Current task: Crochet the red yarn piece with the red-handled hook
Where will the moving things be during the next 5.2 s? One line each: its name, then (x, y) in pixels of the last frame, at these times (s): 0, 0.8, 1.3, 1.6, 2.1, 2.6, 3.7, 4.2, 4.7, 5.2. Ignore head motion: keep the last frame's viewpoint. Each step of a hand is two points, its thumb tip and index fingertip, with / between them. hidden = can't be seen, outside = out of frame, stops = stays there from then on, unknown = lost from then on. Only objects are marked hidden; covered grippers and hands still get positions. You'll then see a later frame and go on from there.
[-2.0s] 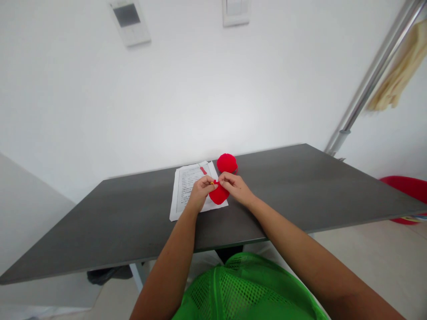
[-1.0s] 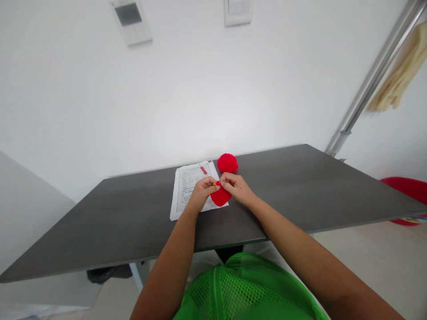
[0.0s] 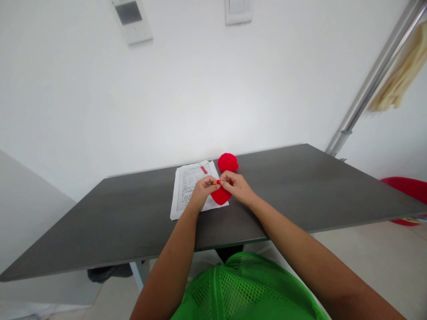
left hand: (220, 186)/(217, 185) (217, 180)/(213, 180) stops

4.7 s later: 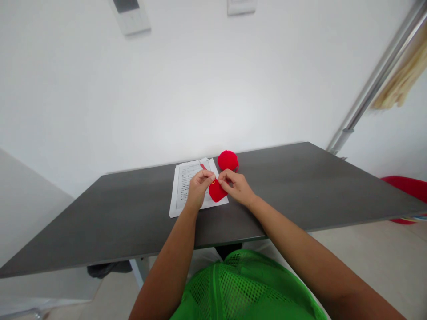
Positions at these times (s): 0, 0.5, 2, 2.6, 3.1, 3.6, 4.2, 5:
red crocheted piece: (218, 191) (217, 188) (202, 177) (197, 177) (205, 177) (211, 180) (215, 184) (218, 183)
red-handled crochet hook: (203, 166) (203, 166) (203, 166) (202, 167) (222, 166) (234, 162) (237, 161) (234, 172)
left hand: (215, 177)/(212, 177) (215, 177)/(212, 177) (200, 170)/(199, 170) (193, 172)/(192, 172) (201, 172)/(200, 172) (209, 174)/(209, 172) (214, 177)/(213, 174) (216, 177)/(212, 175)
right hand: (221, 182)/(220, 184) (222, 180)/(219, 182) (221, 177)/(219, 178) (206, 170)/(205, 170) (223, 174)/(220, 173) (226, 167)/(226, 172) (231, 164)/(226, 170) (224, 172)/(220, 172)

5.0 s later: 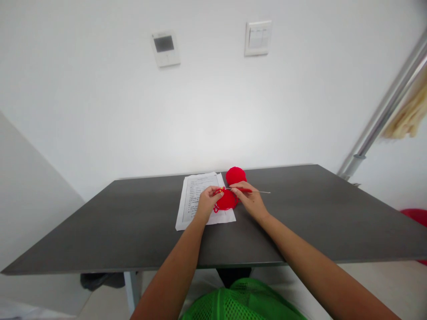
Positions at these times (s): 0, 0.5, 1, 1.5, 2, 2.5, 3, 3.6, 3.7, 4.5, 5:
red crocheted piece: (227, 199) (230, 199) (230, 206) (228, 209) (226, 201) stops
red-handled crochet hook: (245, 190) (244, 194) (241, 194) (239, 196) (243, 198) (241, 203) (241, 203) (242, 202) (242, 201) (245, 198) (236, 198)
left hand: (225, 193)/(221, 190) (222, 189)/(222, 192) (215, 187)/(214, 193) (218, 187)/(218, 192) (223, 189)/(223, 188) (224, 191)/(224, 189) (227, 195)/(223, 190) (227, 193)/(222, 189) (226, 193)/(221, 189) (220, 192)/(215, 189) (224, 195)/(219, 190)
right hand: (234, 189)/(230, 189) (231, 192)/(231, 190) (228, 197)/(228, 195) (227, 200)/(227, 199) (230, 194)/(229, 194) (229, 198)/(226, 197) (230, 199)/(227, 199) (229, 197)/(228, 198) (230, 196)/(229, 197) (232, 193)/(230, 196) (239, 194)/(230, 192)

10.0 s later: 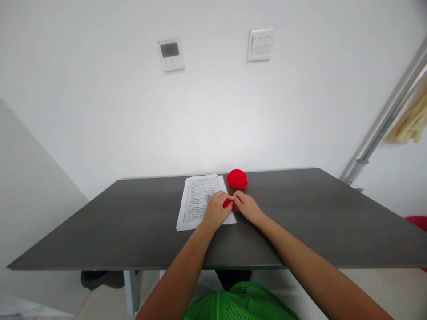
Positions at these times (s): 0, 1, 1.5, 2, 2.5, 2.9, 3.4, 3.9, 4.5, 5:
red crocheted piece: (228, 204) (227, 202) (227, 202) (227, 201) (220, 199) (219, 199) stops
red-handled crochet hook: hidden hidden hidden hidden (237, 204) (237, 204) (237, 198) (237, 193) (244, 201) (244, 203)
left hand: (229, 202)/(232, 202) (228, 200)/(230, 202) (228, 200)/(229, 202) (229, 199)/(231, 202) (220, 197)/(223, 198) (218, 193)/(217, 194) stops
right hand: (234, 197)/(234, 203) (233, 196)/(234, 201) (231, 197)/(233, 203) (232, 197)/(233, 203) (236, 195)/(237, 201) (248, 195)/(250, 200) (233, 198)/(236, 199) (239, 198)/(233, 196) (235, 195)/(239, 207) (232, 196)/(236, 209)

